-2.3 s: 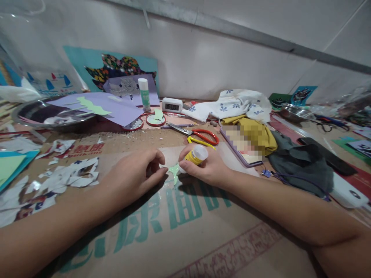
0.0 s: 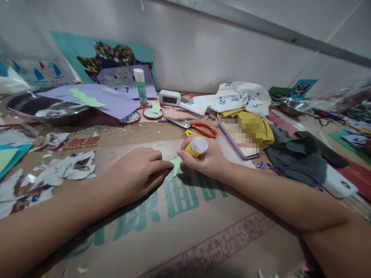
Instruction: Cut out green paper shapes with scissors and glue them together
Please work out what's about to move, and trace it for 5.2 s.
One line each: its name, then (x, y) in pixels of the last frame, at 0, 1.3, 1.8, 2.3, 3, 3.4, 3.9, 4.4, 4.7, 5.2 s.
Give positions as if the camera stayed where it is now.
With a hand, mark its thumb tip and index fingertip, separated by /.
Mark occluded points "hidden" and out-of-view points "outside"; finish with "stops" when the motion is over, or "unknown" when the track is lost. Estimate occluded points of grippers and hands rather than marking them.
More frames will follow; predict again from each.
small glue bottle with yellow label: (195, 148) (196, 148) (197, 144) (196, 146) (196, 145) (198, 142) (205, 138) (198, 140) (198, 138) (198, 142)
right hand: (176, 154)/(184, 156) (178, 153)/(184, 156) (178, 149)/(187, 154) (179, 150)/(186, 153) (180, 149)/(188, 154) (181, 146)/(190, 152) (187, 138)/(195, 144) (181, 144)/(190, 150) (182, 143)/(191, 148) (181, 145)/(190, 152)

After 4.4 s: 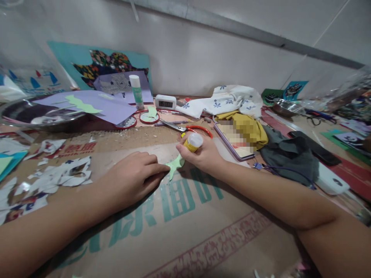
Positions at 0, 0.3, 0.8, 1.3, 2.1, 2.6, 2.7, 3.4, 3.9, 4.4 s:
small glue bottle with yellow label: (192, 143) (192, 141) (193, 145) (194, 142) (194, 139) (194, 140) (194, 138) (190, 156) stops
right hand: (175, 148)/(185, 153) (177, 147)/(186, 151) (176, 148)/(185, 155) (176, 146)/(186, 151) (177, 143)/(187, 148) (176, 145)/(185, 148) (177, 143)/(186, 148) (170, 166)/(176, 165) (170, 161)/(178, 163) (171, 160)/(178, 163)

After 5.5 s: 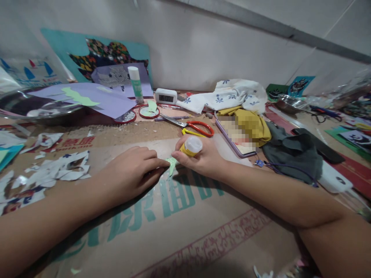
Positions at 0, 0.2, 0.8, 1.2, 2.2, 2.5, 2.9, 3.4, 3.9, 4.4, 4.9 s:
small glue bottle with yellow label: (191, 147) (191, 144) (191, 146) (192, 144) (193, 138) (194, 135) (200, 129) (194, 137) (193, 140) (190, 145) (190, 146)
right hand: (171, 153)/(181, 157) (172, 150)/(185, 157) (172, 150)/(185, 156) (174, 148)/(187, 155) (175, 142)/(189, 148) (176, 140)/(190, 147) (186, 123)/(192, 134) (176, 141)/(190, 148) (174, 145)/(189, 152) (169, 155)/(179, 157) (171, 153)/(186, 159)

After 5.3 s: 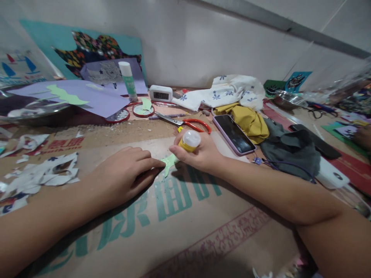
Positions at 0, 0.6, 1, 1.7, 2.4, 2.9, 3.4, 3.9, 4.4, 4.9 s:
small glue bottle with yellow label: (188, 141) (188, 139) (189, 135) (190, 133) (189, 135) (186, 140) (194, 83) (186, 91) (163, 100) (163, 102)
left hand: (157, 170)/(164, 169) (157, 170)/(163, 169) (158, 169)/(163, 169) (156, 170)/(163, 169) (158, 170)/(163, 169) (158, 171)/(163, 169) (158, 166)/(165, 165) (154, 164)/(161, 163) stops
right hand: (168, 150)/(182, 156) (170, 144)/(186, 150) (171, 140)/(187, 147) (172, 138)/(187, 145) (169, 141)/(184, 147) (168, 148)/(181, 152) (195, 99)/(191, 90) (181, 96)/(184, 85) (156, 100)/(161, 93) unknown

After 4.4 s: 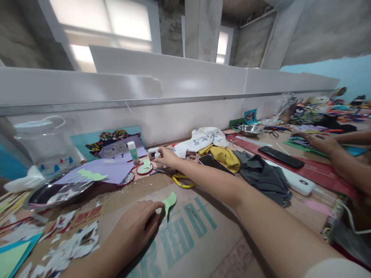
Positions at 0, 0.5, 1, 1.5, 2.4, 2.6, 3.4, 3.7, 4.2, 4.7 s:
small light green paper cutout: (169, 202) (170, 202) (170, 202) (170, 202) (167, 199) (167, 199) (151, 186) (155, 190) stops
white cloth with blue flowers: (204, 141) (200, 140) (197, 140) (207, 170) (209, 170) (209, 171) (198, 196) (200, 194) (225, 198) (238, 221)
left hand: (157, 213)/(164, 211) (159, 212)/(165, 210) (158, 213)/(164, 212) (159, 213)/(164, 211) (157, 209)/(162, 205) (157, 210)/(162, 206) (146, 198)/(143, 190) (150, 201)/(150, 192) stops

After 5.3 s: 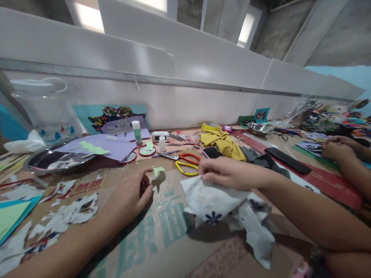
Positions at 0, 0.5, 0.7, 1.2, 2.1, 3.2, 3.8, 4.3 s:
small light green paper cutout: (158, 171) (139, 157) (138, 143) (148, 118) (136, 122) (141, 129) (137, 124) (144, 132)
white cloth with blue flowers: (226, 205) (208, 188) (207, 191) (200, 178) (178, 186) (174, 199) (194, 213) (206, 221)
left hand: (151, 184)/(153, 172) (144, 172)/(137, 157) (148, 166)/(135, 146) (162, 149)/(144, 125) (152, 155)/(135, 128) (147, 157)/(139, 132) (142, 150)/(136, 126) (145, 157)/(143, 134)
right hand: (203, 182)/(206, 184) (201, 143)/(203, 140) (199, 140)/(201, 137) (211, 117)/(212, 118) (184, 175)/(181, 164) (192, 206)/(193, 194) unknown

